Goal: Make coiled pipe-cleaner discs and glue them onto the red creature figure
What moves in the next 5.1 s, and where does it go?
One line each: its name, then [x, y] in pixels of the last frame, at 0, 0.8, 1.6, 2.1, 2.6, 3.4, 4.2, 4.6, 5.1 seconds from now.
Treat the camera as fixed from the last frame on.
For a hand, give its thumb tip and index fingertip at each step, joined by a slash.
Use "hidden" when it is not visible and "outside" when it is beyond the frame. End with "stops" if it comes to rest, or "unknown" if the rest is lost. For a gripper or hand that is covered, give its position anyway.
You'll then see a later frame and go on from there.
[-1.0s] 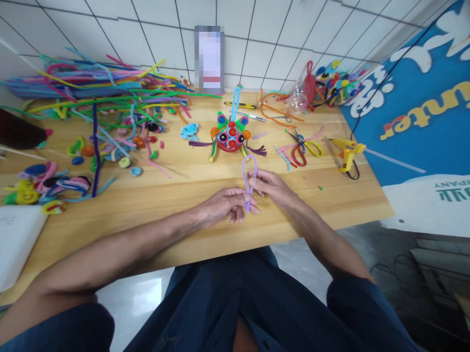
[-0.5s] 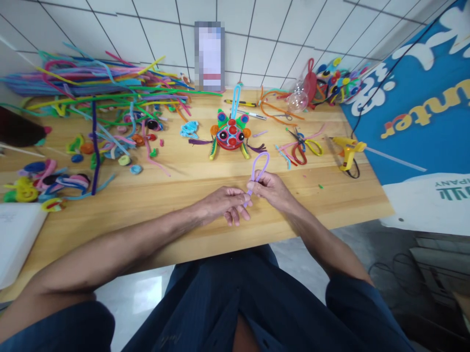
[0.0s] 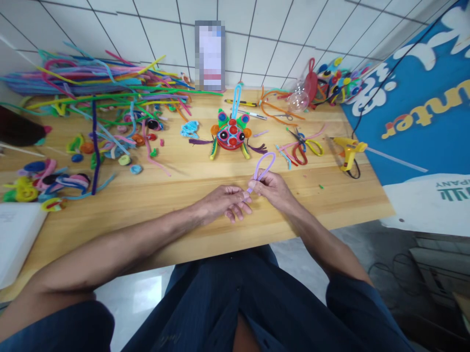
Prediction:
light purple pipe cleaner: [258, 175] [243, 154] [216, 126] [208, 118] [216, 126] [239, 144] [245, 153] [254, 156] [258, 174]
left hand: [255, 194]/[249, 201] [244, 179]/[246, 185] [232, 160]/[233, 167] [225, 150]/[227, 158] [231, 162]/[234, 168] [241, 176]/[243, 182] [243, 179]/[243, 187] [248, 187]/[246, 196] [247, 193]/[243, 204]
right hand: [247, 183]/[254, 187] [254, 181]/[259, 176] [243, 203]/[241, 206] [257, 211]/[260, 218] [234, 193]/[235, 198] [307, 147]/[310, 155] [297, 129]/[301, 121] [245, 180]/[243, 184] [270, 148]/[276, 156]

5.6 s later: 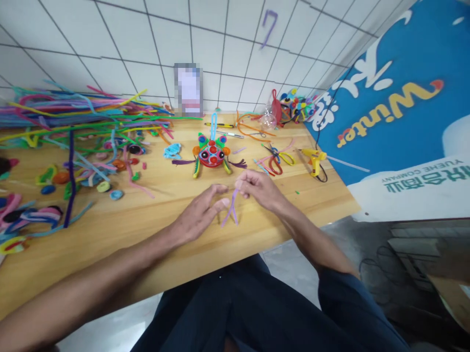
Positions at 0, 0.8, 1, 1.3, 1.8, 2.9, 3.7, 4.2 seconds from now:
light purple pipe cleaner: [232, 204] [230, 207] [226, 206] [223, 209] [221, 207] [233, 193] [223, 200] [251, 190]
red and yellow scissors: [276, 155] [276, 155] [276, 155] [276, 157] [289, 152] [246, 201] [279, 151] [280, 153]
left hand: [231, 202]/[231, 195] [245, 196]/[235, 199] [245, 194]/[232, 199] [242, 195]/[233, 202] [237, 192]/[228, 198] [236, 197]/[238, 202] [231, 184]/[231, 186] [232, 183]/[230, 185]
right hand: [235, 184]/[239, 187] [306, 175]/[306, 177] [288, 169]/[287, 169] [278, 163]/[281, 158] [288, 147]/[280, 149] [253, 193]/[231, 205] [278, 151]/[282, 143] [240, 183]/[244, 188]

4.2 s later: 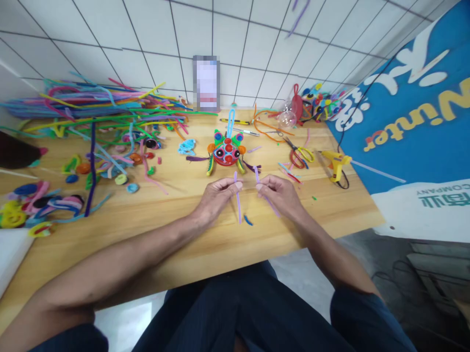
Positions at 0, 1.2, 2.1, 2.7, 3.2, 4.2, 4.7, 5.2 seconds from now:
light purple pipe cleaner: [266, 194] [289, 174] [284, 175] [242, 197] [236, 196] [232, 200] [226, 200] [224, 190]
light purple pipe cleaner offcut: [239, 198] [280, 172] stops
left hand: [247, 185]/[243, 186] [229, 157]/[223, 162] [149, 89]/[140, 88] [233, 199]/[231, 204] [224, 201]/[221, 208] [227, 201]/[226, 206] [219, 201]/[218, 204] [220, 185]/[216, 192]
right hand: [254, 185]/[258, 190] [293, 182]/[294, 188] [285, 177]/[285, 183] [254, 197]/[253, 200] [243, 208]/[240, 194] [236, 200]/[235, 201] [232, 199]/[234, 204] [231, 189]/[231, 197]

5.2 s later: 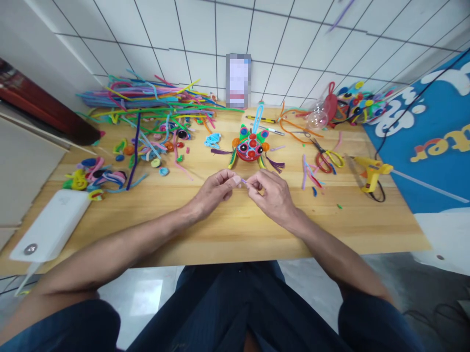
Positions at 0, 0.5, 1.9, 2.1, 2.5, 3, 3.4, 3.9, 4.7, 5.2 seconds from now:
light purple pipe cleaner: [245, 182] [240, 187] [244, 187] [253, 205] [258, 204] [254, 203] [244, 202] [253, 204] [243, 202] [249, 207]
left hand: [242, 177]/[237, 183] [239, 186]/[235, 189] [243, 187]/[236, 189] [240, 178]/[236, 185] [239, 185]/[234, 189] [245, 185]/[239, 185] [244, 175]/[237, 181] [246, 184]/[240, 187] [246, 178]/[239, 184] [250, 188]/[242, 188]
right hand: [251, 182]/[250, 190] [246, 186]/[248, 193] [246, 187]/[247, 192] [243, 185]/[245, 190] [247, 190]/[248, 194] [244, 189]/[248, 194] [243, 183]/[248, 189] [244, 187]/[250, 193] [241, 186]/[248, 192] [242, 193]/[249, 197]

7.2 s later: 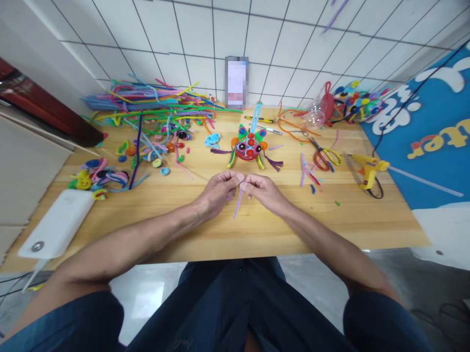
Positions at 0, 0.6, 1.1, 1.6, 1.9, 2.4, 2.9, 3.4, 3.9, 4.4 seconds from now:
light purple pipe cleaner: [239, 198] [241, 199] [247, 204] [247, 204] [243, 197] [248, 201] [248, 189] [246, 190] [252, 185] [248, 183]
left hand: [247, 175]/[240, 183] [248, 179]/[240, 184] [247, 187]/[240, 188] [246, 186]/[242, 186] [247, 180]/[239, 185] [246, 185]/[240, 189] [248, 174]/[242, 182] [251, 178]/[245, 183] [251, 177]/[247, 178] [250, 179]/[244, 188]
right hand: [240, 183]/[249, 192] [240, 186]/[250, 194] [242, 193]/[250, 198] [242, 193]/[250, 199] [240, 188]/[248, 195] [243, 192]/[252, 198] [245, 186]/[251, 194] [245, 188]/[252, 194] [249, 184]/[253, 190] [251, 186]/[252, 190]

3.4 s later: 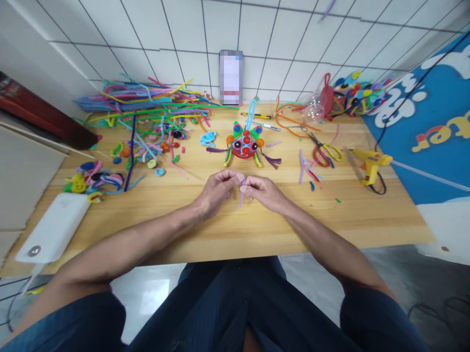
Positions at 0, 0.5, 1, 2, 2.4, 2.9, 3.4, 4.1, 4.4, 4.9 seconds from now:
left hand: [246, 177]/[241, 182] [246, 176]/[243, 177] [245, 178]/[239, 187] [242, 185]/[237, 195] [244, 182]/[240, 194] [239, 195]/[233, 202] [247, 185]/[244, 190] [240, 192]/[238, 198] [246, 186]/[245, 188] [244, 184]/[239, 190]
right hand: [241, 188]/[249, 194] [245, 184]/[249, 189] [247, 185]/[248, 189] [246, 187]/[244, 188] [245, 185]/[244, 188] [243, 193]/[236, 192] [248, 182]/[246, 183] [244, 190]/[239, 191] [250, 180]/[247, 183] [248, 186]/[245, 188]

